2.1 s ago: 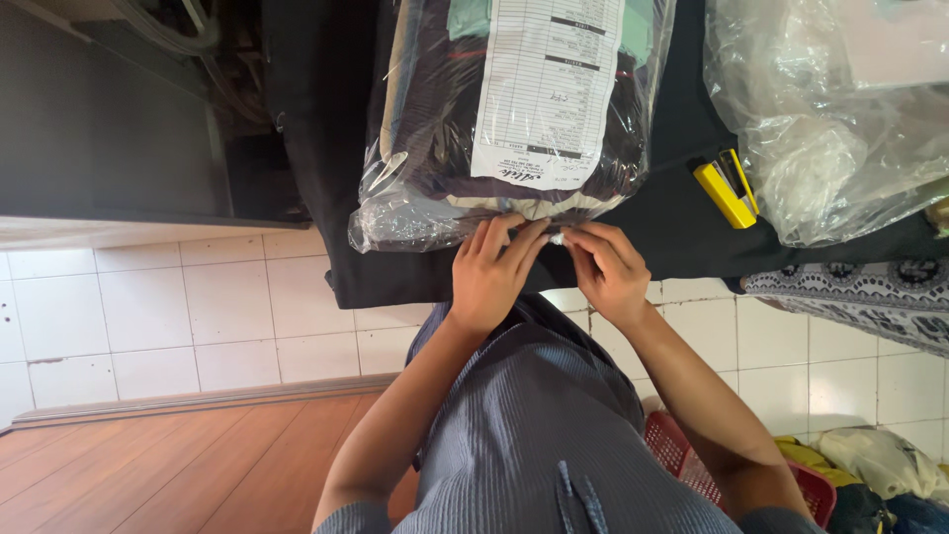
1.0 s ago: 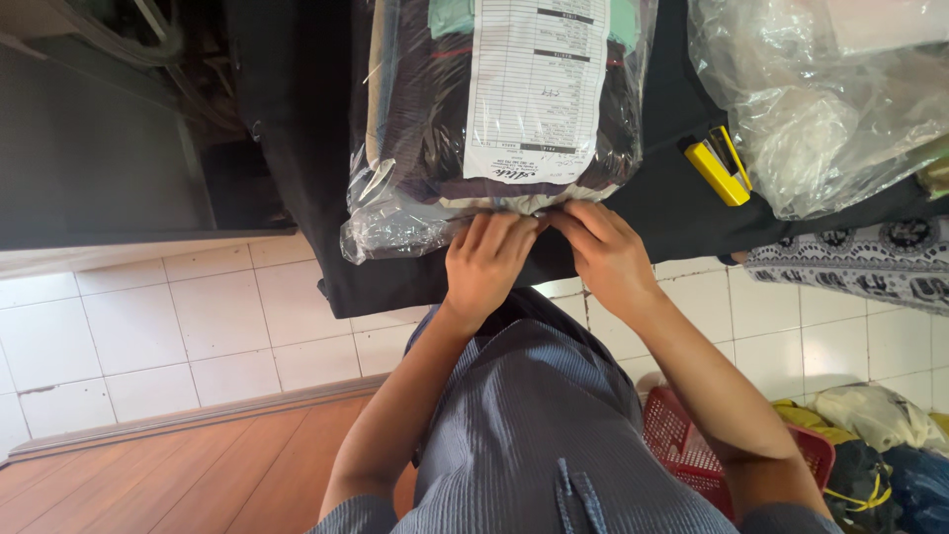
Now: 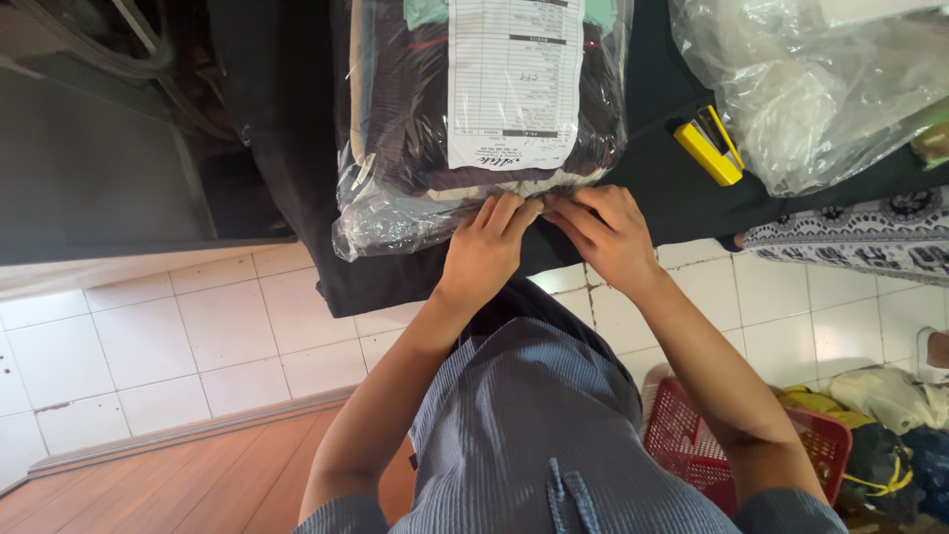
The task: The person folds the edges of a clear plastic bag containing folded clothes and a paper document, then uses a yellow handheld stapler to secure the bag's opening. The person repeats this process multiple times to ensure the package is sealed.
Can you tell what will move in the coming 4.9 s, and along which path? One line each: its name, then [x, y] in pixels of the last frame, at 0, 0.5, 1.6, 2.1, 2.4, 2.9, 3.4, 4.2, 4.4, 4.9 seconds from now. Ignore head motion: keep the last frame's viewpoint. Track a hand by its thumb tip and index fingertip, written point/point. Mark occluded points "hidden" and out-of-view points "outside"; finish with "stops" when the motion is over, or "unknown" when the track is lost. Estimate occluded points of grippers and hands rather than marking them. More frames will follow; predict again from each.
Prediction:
yellow stapler: [709, 147] [709, 147] [709, 147] [709, 147] [709, 147] [709, 147] [680, 160] [563, 241] stops
right hand: [554, 219]/[556, 199] [561, 217]/[552, 202] [569, 216]/[555, 203] [572, 226]/[552, 203] [571, 221]/[549, 207] [592, 198]/[597, 187] [666, 177]/[698, 141] [560, 234]/[554, 207] [558, 229]/[552, 208] [557, 220]/[546, 208]

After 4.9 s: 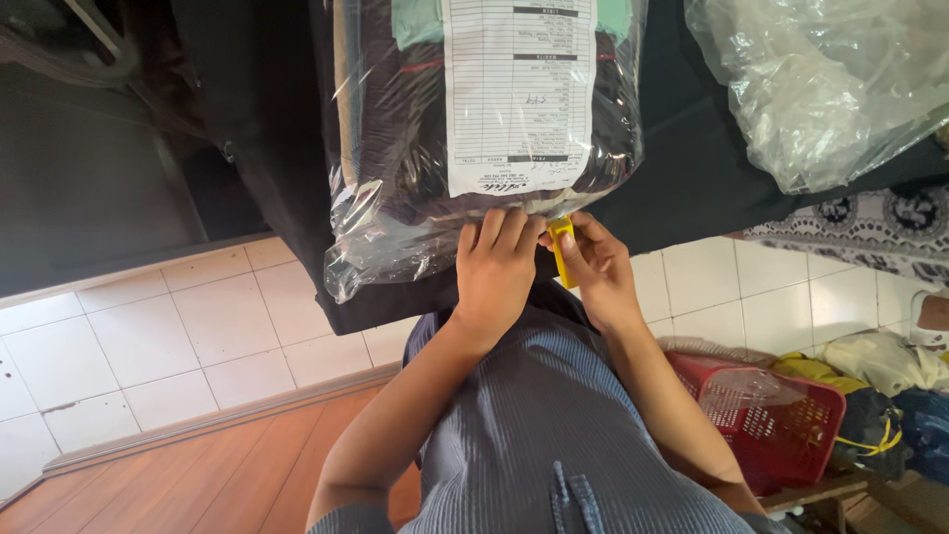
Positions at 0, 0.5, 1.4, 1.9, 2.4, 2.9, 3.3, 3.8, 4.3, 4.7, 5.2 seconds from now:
clear plastic bag of folded clothes with paper slip: [485, 119] [484, 121] [489, 117] [489, 118] [492, 117] [495, 123] [498, 122] [487, 122] [488, 117] [483, 114] [494, 68]
yellow stapler: [565, 251] [566, 252] [561, 259] [561, 255] [560, 255] [562, 253] [566, 251] [559, 253] [587, 263] [653, 203] [653, 203]
left hand: [533, 240]/[536, 219] [516, 252]/[529, 223] [526, 238]/[535, 218] [526, 232]/[538, 220] [529, 235]/[541, 221] [538, 238]/[539, 228] [552, 264]/[543, 256] [559, 239]/[556, 252] [546, 226]/[559, 233] [511, 267]/[523, 267] [423, 267]/[396, 232]
right hand: [562, 236]/[550, 221] [566, 232]/[551, 222] [564, 254]/[558, 220] [559, 254]/[557, 221] [558, 246]/[558, 221] [562, 242]/[561, 222] [565, 240]/[562, 221] [556, 236]/[548, 224] [583, 268]/[583, 232] [598, 218]/[688, 143] [543, 192]/[630, 129]

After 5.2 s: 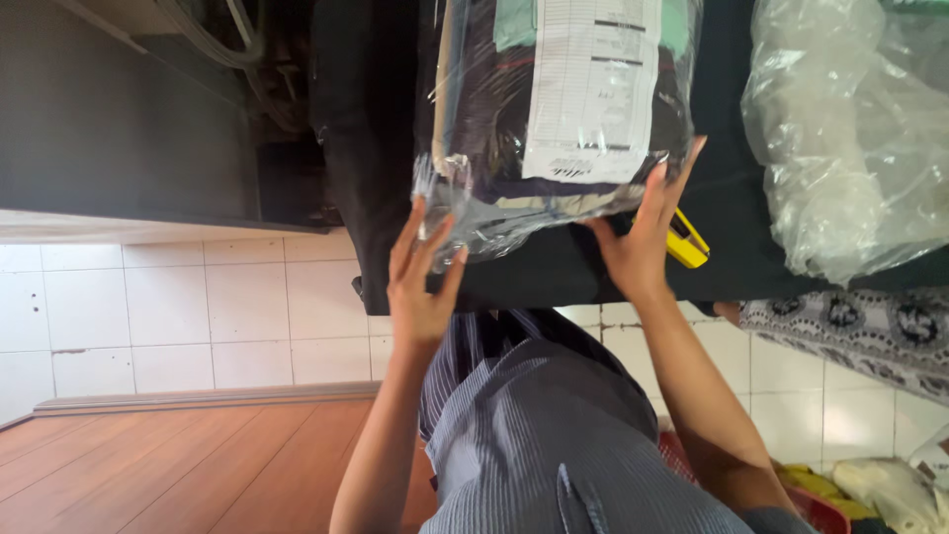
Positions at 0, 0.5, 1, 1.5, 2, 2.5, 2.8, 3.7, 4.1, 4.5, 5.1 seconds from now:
clear plastic bag of folded clothes with paper slip: [558, 98] [544, 80] [562, 78] [570, 67] [596, 51] [583, 54] [576, 50] [570, 46] [571, 44] [570, 36] [563, 34]
yellow stapler: [682, 239] [671, 201] [707, 233] stops
left hand: [465, 253]/[449, 216] [465, 273]/[465, 233] [486, 250]/[515, 207] [558, 253]/[605, 207] [605, 215]/[652, 169] [606, 224]/[671, 187] [610, 212]/[675, 184] [608, 209]/[657, 186] [621, 205]/[660, 176] [613, 213]/[649, 182] [612, 218]/[641, 191]
right hand: [579, 214]/[665, 161] [636, 195]/[679, 156] [634, 220]/[637, 211] [624, 254]/[632, 233] [642, 271]/[629, 270] [600, 233]/[589, 236] [599, 253]/[594, 269] [580, 263]/[609, 247] [576, 285]/[616, 222] [602, 262]/[608, 240] [572, 256]/[606, 240]

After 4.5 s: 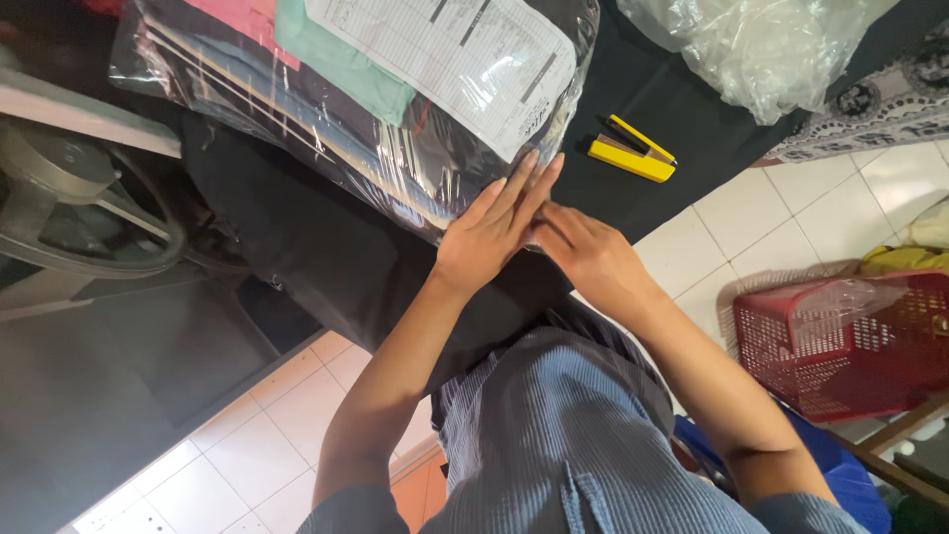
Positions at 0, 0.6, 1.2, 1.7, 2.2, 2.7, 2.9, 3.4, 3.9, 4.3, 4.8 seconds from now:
clear plastic bag of folded clothes with paper slip: [385, 80] [380, 81] [380, 81] [372, 78] [380, 73] [390, 74] [391, 78] [408, 80] [402, 76] [406, 81] [398, 80]
left hand: [530, 204]/[543, 161] [535, 206]/[542, 170] [529, 208]/[536, 172] [533, 222]/[529, 181] [529, 215]/[532, 185] [530, 206]/[536, 182] [521, 218]/[533, 189] [520, 230]/[531, 208] [518, 225]/[529, 196] [526, 229]/[541, 191] [519, 229]/[524, 221]
right hand: [547, 253]/[540, 233] [517, 264]/[537, 235] [548, 243]/[549, 197] [526, 243]/[546, 215] [536, 229]/[537, 213] [543, 223]/[549, 239] [548, 229]/[555, 243] [542, 255]/[551, 217] [562, 235]/[549, 215] [547, 222]/[543, 242] [556, 236]/[540, 240]

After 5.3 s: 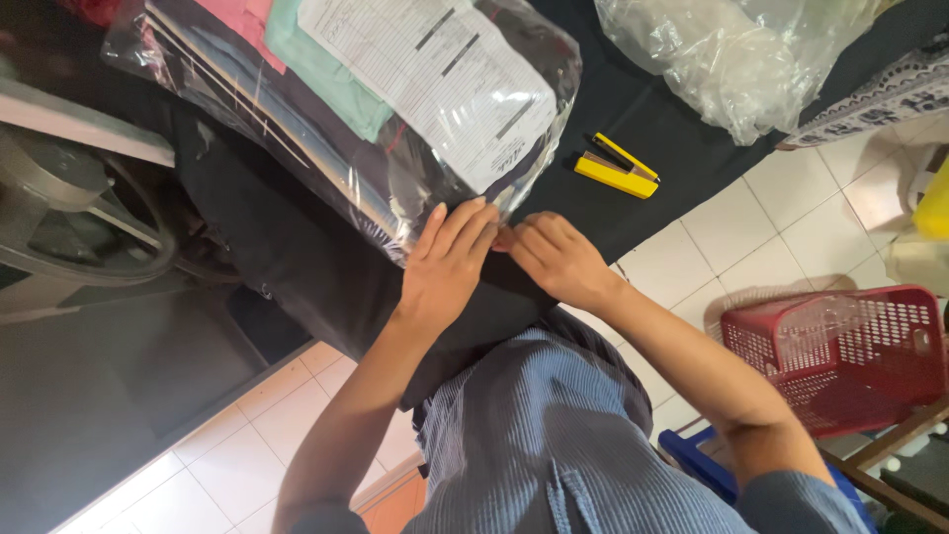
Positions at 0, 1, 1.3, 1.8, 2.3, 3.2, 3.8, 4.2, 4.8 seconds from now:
clear plastic bag of folded clothes with paper slip: [371, 95] [389, 91] [401, 100] [403, 117] [403, 127] [402, 139] [410, 135] stops
left hand: [481, 244]/[487, 222] [469, 275]/[464, 260] [453, 264]/[458, 254] [446, 266]/[448, 249] [449, 280]/[444, 266] [434, 267]/[444, 254] [452, 281]/[449, 265] [442, 266]/[447, 258] [444, 255]/[438, 248]
right hand: [513, 255]/[501, 234] [499, 273]/[466, 297] [482, 289]/[470, 253] [473, 267]/[479, 260] [476, 269]/[474, 275] [460, 292]/[446, 274] [481, 262]/[479, 275] [490, 263]/[485, 259] [468, 251]/[460, 247]

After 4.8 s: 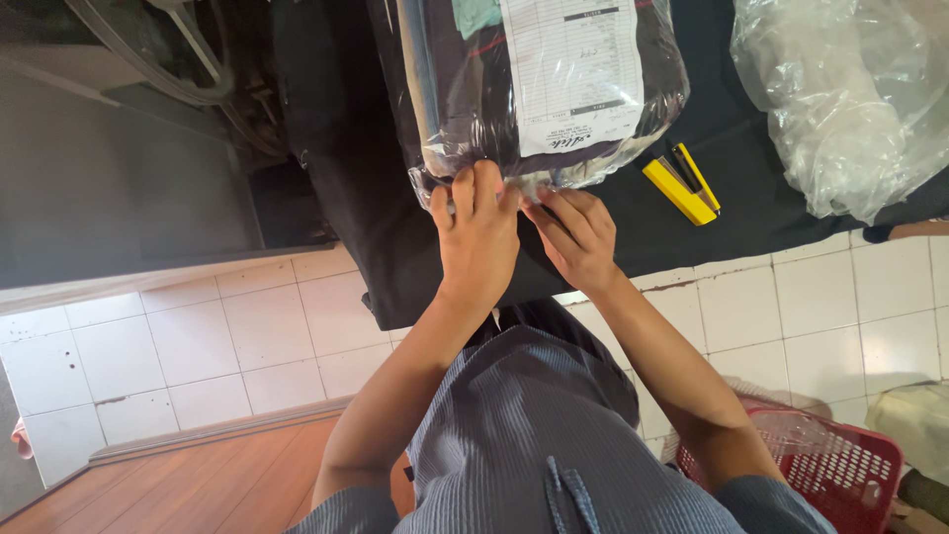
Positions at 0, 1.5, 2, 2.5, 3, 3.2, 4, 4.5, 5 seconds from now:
clear plastic bag of folded clothes with paper slip: [531, 74] [533, 79] [530, 81] [524, 84] [531, 83] [533, 86] [522, 88] [523, 86] [519, 92]
yellow stapler: [682, 185] [682, 185] [682, 185] [682, 185] [682, 185] [682, 185] [661, 197] [546, 259] [551, 257]
left hand: [509, 204]/[506, 195] [509, 209]/[509, 192] [507, 207]/[500, 186] [502, 203]/[495, 181] [500, 230]/[507, 203] [495, 236]/[512, 208] [498, 214]/[493, 200] [485, 225]/[491, 199] [482, 227]/[486, 205]
right hand: [532, 210]/[530, 202] [533, 214]/[538, 199] [529, 219]/[528, 204] [526, 222]/[524, 209] [531, 216]/[525, 200] [530, 217]/[526, 203] [632, 193]/[674, 151] [544, 216]/[511, 226] [540, 209]/[510, 221]

